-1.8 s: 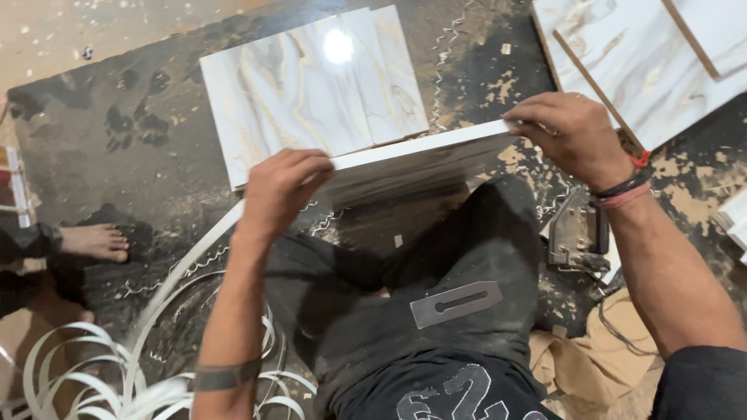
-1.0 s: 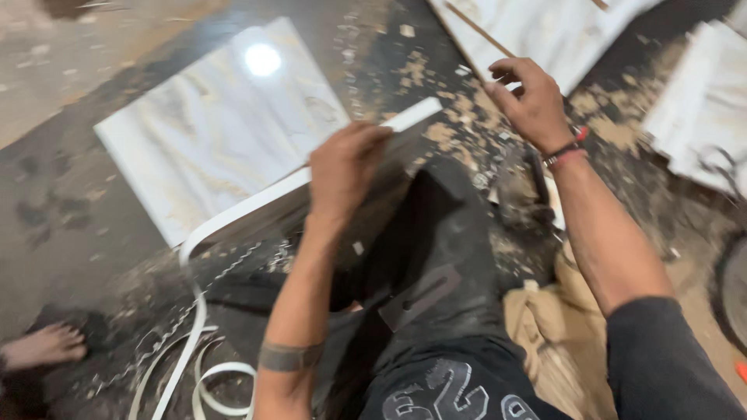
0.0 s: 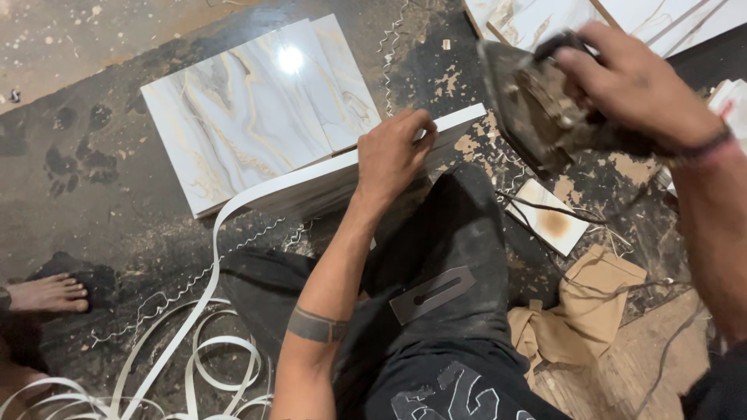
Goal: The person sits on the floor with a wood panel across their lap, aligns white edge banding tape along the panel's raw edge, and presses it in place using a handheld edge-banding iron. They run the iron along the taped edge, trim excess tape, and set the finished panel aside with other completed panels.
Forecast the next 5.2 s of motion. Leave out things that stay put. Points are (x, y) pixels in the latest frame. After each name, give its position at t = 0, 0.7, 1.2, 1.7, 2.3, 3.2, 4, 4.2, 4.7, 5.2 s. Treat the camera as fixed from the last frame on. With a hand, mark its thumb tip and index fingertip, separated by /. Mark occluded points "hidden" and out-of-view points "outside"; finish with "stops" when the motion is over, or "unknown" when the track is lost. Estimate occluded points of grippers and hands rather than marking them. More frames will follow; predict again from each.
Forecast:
marble-patterned wood panel: (344, 183) (351, 178) (347, 173) (340, 181) (334, 183) (328, 188) (359, 169) stops
white edge banding tape: (216, 262) (211, 275) (211, 271) (205, 283) (168, 340) (164, 340) (184, 311) (188, 310) (185, 315) (178, 334)
metal iron with black handle: (543, 103) (415, 127) (487, 99) (398, 132) (375, 135) (324, 161) (264, 176) (263, 179) (266, 174) (266, 181)
left hand: (432, 133)/(427, 131) (348, 161)/(340, 159) (334, 165)/(329, 163) (313, 174)/(308, 173) (260, 192)/(254, 184) (263, 193)/(256, 183) (271, 170)/(274, 172) (271, 169)/(275, 171) (251, 171)/(241, 159) (230, 198)/(224, 190)
right hand: (557, 60)/(558, 68) (397, 75)/(424, 59) (487, 40)/(495, 34) (385, 75)/(407, 77) (357, 78)/(376, 87) (297, 111)/(327, 112) (249, 113)/(287, 121) (248, 114)/(286, 122) (250, 113)/(289, 121) (244, 121)/(281, 116)

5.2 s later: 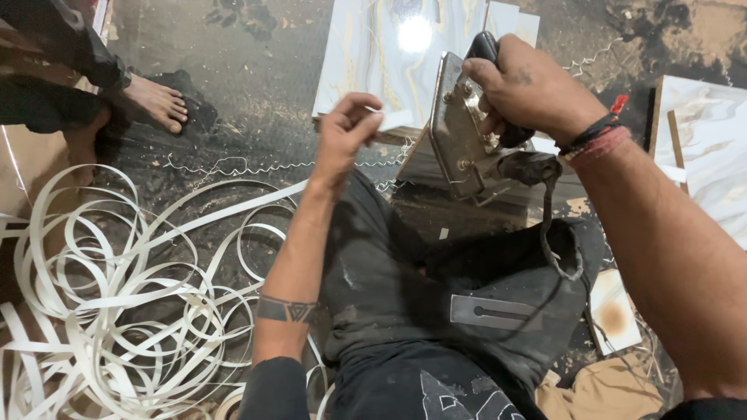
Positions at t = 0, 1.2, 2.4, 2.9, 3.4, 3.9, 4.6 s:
marble-patterned wood panel: (537, 175) (515, 183) (531, 166) (518, 162) (527, 166) (518, 162) (541, 162)
white edge banding tape: (257, 203) (330, 184) stops
metal iron with black handle: (473, 126) (713, 249) outside (683, 410) (613, 305) (628, 302) (628, 302)
left hand: (380, 119)/(379, 110) (393, 136)/(393, 119) (385, 128)/(381, 111) (373, 123)/(369, 109) (382, 127)/(380, 115) (406, 131)/(409, 108) (436, 143)/(433, 125)
right hand: (468, 62)/(493, 78) (730, 215)/(737, 222) outside unknown

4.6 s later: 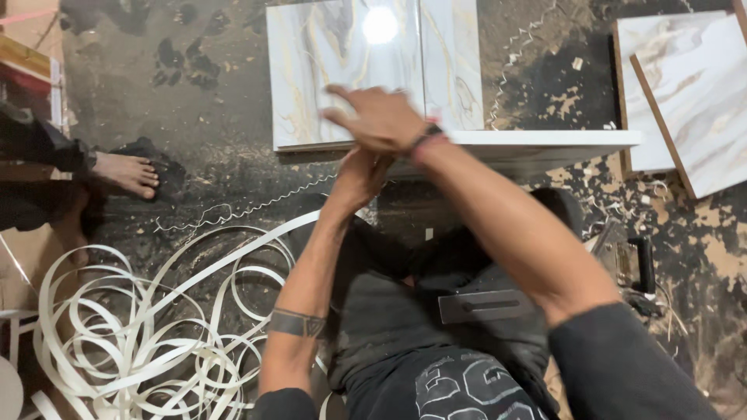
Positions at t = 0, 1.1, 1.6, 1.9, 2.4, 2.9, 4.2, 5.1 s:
marble-patterned wood panel: (496, 149) (477, 161) (475, 162) (482, 164) (470, 162) (485, 170) (513, 152) (487, 165)
flat slotted metal blade: (482, 307) (482, 307) (482, 307) (482, 307) (482, 307) (482, 307) (470, 170) (459, 103)
left hand: (393, 153)/(387, 134) (379, 162)/(368, 147) (382, 163)/(372, 149) (382, 165)/(373, 152) (385, 164)/(377, 148) (379, 176)/(385, 153) (472, 174)/(479, 140) (468, 129)/(493, 139)
right hand: (331, 116)/(338, 91) (628, 146)/(616, 152) (613, 147)/(639, 158) (619, 151)/(607, 161) (594, 104)/(581, 111) (287, 151)/(301, 118) (471, 174)/(467, 158) (619, 161)/(577, 149)

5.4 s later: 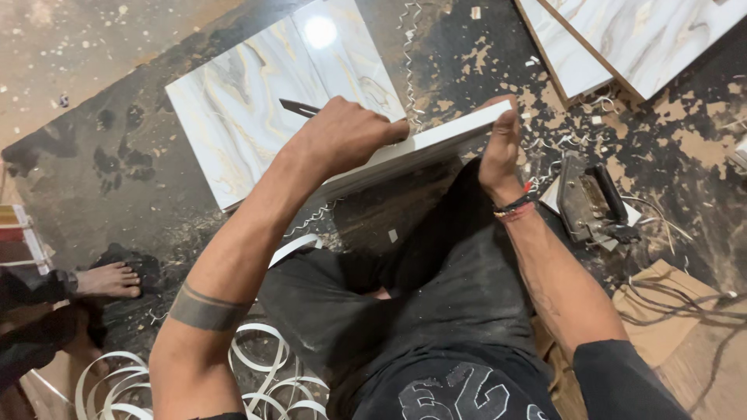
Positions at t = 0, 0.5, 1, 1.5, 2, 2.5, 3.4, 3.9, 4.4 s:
marble-patterned wood panel: (403, 161) (390, 164) (410, 155) (410, 155) (404, 166) (433, 153) (398, 181) (471, 113) outside
white edge banding tape: (278, 257) (278, 257) (278, 257) (278, 257) (278, 257) (278, 257) (278, 257) (244, 297) (248, 292)
flat slotted metal blade: (338, 119) (449, 77) (323, 150) (398, 51) (444, 90) (306, 119) (458, 292) stops
left hand: (378, 133)/(395, 133) (495, 98)/(508, 95) (329, 147)/(330, 138) (319, 181)/(280, 150) (330, 196)/(300, 177) (340, 184)/(268, 142) (279, 186)/(282, 180) (310, 246)/(298, 236) (306, 246)/(296, 239)
right hand: (512, 114)/(482, 113) (507, 124)/(498, 94) (447, 121)/(471, 71) (419, 62)/(394, 51) (439, 129)/(420, 138) (301, 175)/(286, 173) (404, 240)/(378, 204) (505, 102)/(494, 72) outside

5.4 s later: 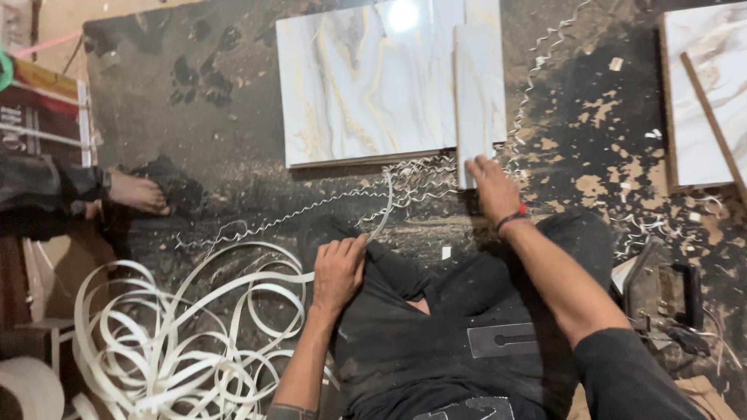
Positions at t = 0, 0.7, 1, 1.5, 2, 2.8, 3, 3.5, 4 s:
white edge banding tape: (274, 278) (272, 277) (272, 276) (273, 292) (271, 271) (247, 298) (241, 273) (284, 242) (304, 238)
marble-patterned wood panel: (364, 84) (368, 105) (377, 128) (398, 148) (450, 214) (482, 208) (491, 205) stops
narrow marble-patterned strip: (474, 105) (502, 74) stops
left hand: (363, 252)/(365, 232) (366, 250)/(366, 231) (364, 263)/(364, 244) (344, 254)/(339, 242) (347, 250)/(338, 240) (313, 238)/(297, 223) (334, 220)/(320, 195) (427, 197)/(437, 165) (409, 175)/(421, 148)
right hand: (479, 175)/(461, 153) (416, 208)/(386, 183) (407, 184)/(381, 163) (420, 195)/(401, 181) (494, 266)/(469, 252) (475, 183)/(455, 160) (527, 180)/(518, 164) (520, 177)/(517, 158) (521, 183)/(487, 135)

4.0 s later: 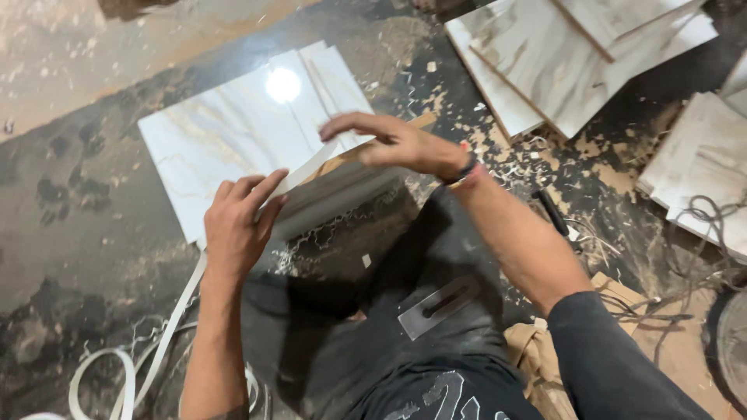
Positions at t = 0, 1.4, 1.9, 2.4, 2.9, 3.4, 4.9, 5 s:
white edge banding tape: (193, 280) (198, 270) (200, 268) (203, 270) (205, 275) (203, 283) (182, 289) (178, 296)
metal iron with black handle: (549, 216) (549, 216) (536, 224) (533, 224) (539, 160) (461, 111) (402, 128) (366, 142)
marble-patterned wood panel: (338, 187) (312, 199) (317, 194) (311, 190) (311, 199) (308, 202) (321, 189) (325, 191)
left hand: (285, 196)/(284, 171) (384, 159)/(382, 134) (389, 144)/(388, 141) (379, 147)/(376, 145) (382, 151)/(381, 148) (385, 152)/(382, 146) (307, 180)/(304, 177) (300, 184)/(295, 181)
right hand: (360, 164)/(324, 139) (407, 142)/(397, 124) (523, 195)/(542, 192) (521, 185)/(533, 187) (545, 122)/(546, 119) (439, 56)/(455, 53) (388, 71)/(408, 56) (350, 89)/(372, 72)

